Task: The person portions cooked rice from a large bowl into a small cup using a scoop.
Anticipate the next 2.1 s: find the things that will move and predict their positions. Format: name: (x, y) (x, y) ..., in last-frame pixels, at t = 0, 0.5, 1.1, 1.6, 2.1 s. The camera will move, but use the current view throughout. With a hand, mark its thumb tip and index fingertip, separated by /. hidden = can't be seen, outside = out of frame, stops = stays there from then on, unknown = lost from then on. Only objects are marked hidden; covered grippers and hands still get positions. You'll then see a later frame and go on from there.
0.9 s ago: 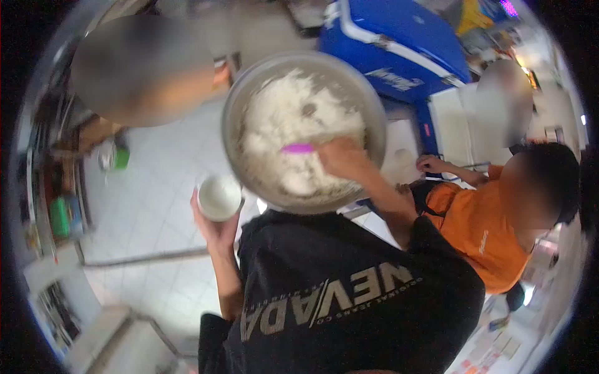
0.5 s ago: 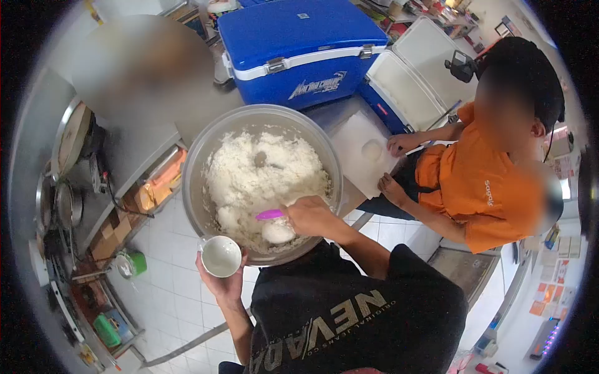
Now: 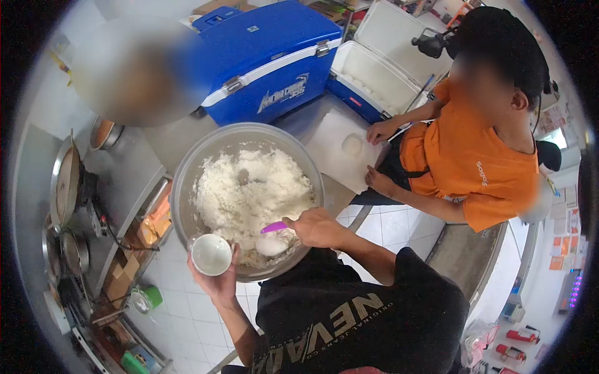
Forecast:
small white cup: (212, 254) (210, 267) (209, 289) (199, 308) (208, 260)
purple rice scoop: (276, 226) (267, 224) (250, 243) (273, 236) (264, 211)
left hand: (188, 254)/(201, 238) (189, 269)/(201, 253) (190, 295)/(198, 278) (184, 316)/(185, 299) (192, 269)/(201, 253)
right hand: (297, 229)/(287, 219) (289, 227)/(283, 217) (265, 229)/(253, 230) (281, 227)/(282, 227) (276, 208)/(274, 211)

